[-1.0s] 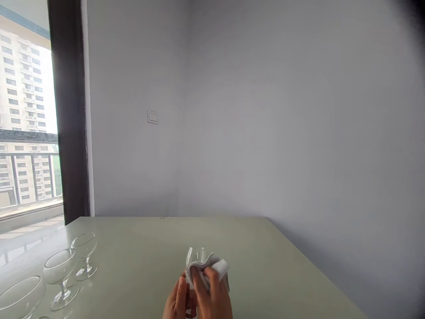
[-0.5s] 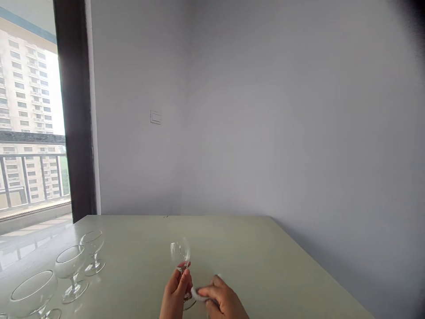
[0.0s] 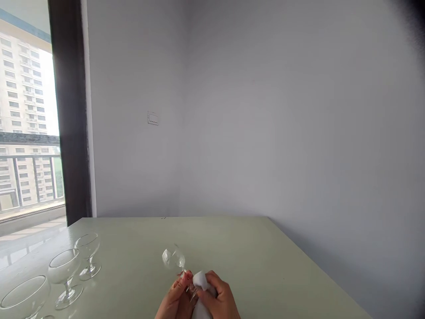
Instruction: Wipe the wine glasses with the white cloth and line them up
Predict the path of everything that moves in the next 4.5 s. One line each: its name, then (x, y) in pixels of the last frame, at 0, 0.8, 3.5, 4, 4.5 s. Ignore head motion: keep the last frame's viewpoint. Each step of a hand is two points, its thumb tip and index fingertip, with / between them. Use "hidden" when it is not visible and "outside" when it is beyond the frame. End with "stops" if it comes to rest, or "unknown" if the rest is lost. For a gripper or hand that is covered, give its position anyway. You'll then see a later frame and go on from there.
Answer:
white cloth: (201, 291) (201, 307) (201, 306) (223, 286) (195, 275)
small clear wine glass: (178, 264) (176, 267) (233, 231) stops
small clear wine glass: (88, 253) (88, 253) (103, 248) (182, 251) (180, 264)
left hand: (190, 273)/(190, 275) (188, 274)/(187, 271) (116, 244)/(109, 248) (181, 256)/(181, 258) (181, 266)/(177, 258)
right hand: (198, 290)/(196, 288) (205, 315)/(201, 304) (216, 296)/(225, 306) (221, 254)/(224, 258) (196, 256)/(192, 252)

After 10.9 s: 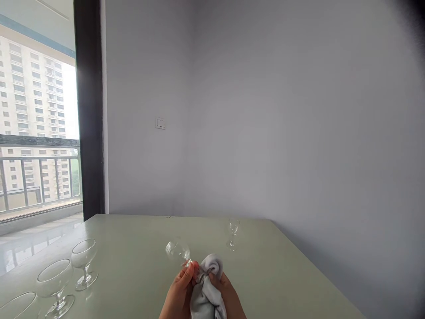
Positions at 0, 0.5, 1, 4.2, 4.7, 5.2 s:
white cloth: (207, 291) (192, 295) hidden (197, 296) (189, 301) (207, 283)
small clear wine glass: (181, 255) (173, 262) (171, 256) (247, 233) stops
clear stemmed wine glass: (16, 308) (16, 308) (16, 308) (16, 308) (124, 293) (170, 286)
left hand: (194, 262)/(197, 269) (192, 267)/(191, 270) (186, 262)/(186, 263) unknown
right hand: (209, 274)/(201, 274) (197, 270)/(187, 281) unknown

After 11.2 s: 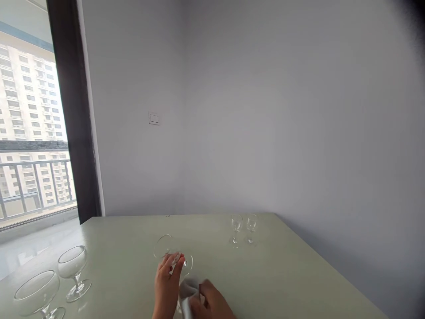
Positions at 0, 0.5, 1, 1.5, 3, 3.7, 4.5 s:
white cloth: (188, 296) hidden hidden hidden (189, 292) (216, 271) (204, 279)
clear stemmed wine glass: (171, 254) (205, 258) (271, 231) (267, 226) (264, 228) stops
round clear wine glass: (73, 270) hidden hidden hidden (75, 269) (191, 261) (193, 278)
left hand: (185, 257)/(185, 258) (202, 275)/(201, 265) (199, 273)/(202, 280) unknown
right hand: (191, 296)/(192, 295) (209, 277)/(208, 279) (265, 241)/(268, 246) (266, 235)/(269, 236) (194, 274)/(200, 282) (216, 256)/(218, 265) (207, 298)/(201, 278)

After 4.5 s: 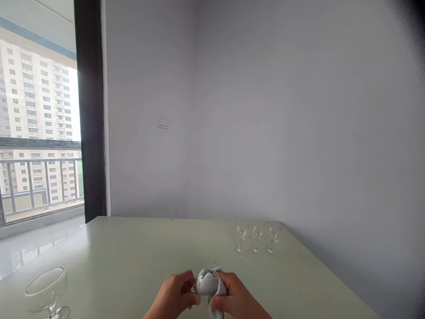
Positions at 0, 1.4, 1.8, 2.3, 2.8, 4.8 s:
white cloth: (211, 286) (216, 288) (221, 299) (229, 283) (218, 257) hidden
round clear wine glass: (203, 284) (208, 275) (212, 300) (208, 277) (209, 266) (172, 267)
left hand: (201, 295)/(193, 298) (202, 289)/(204, 273) (208, 309)/(206, 314) (206, 286)/(208, 290) (204, 280)/(211, 308) (198, 272)/(195, 281)
right hand: (214, 307)/(208, 285) (213, 274)/(211, 284) (226, 301)/(224, 310) (233, 264)/(230, 271) (214, 277)/(212, 251) unknown

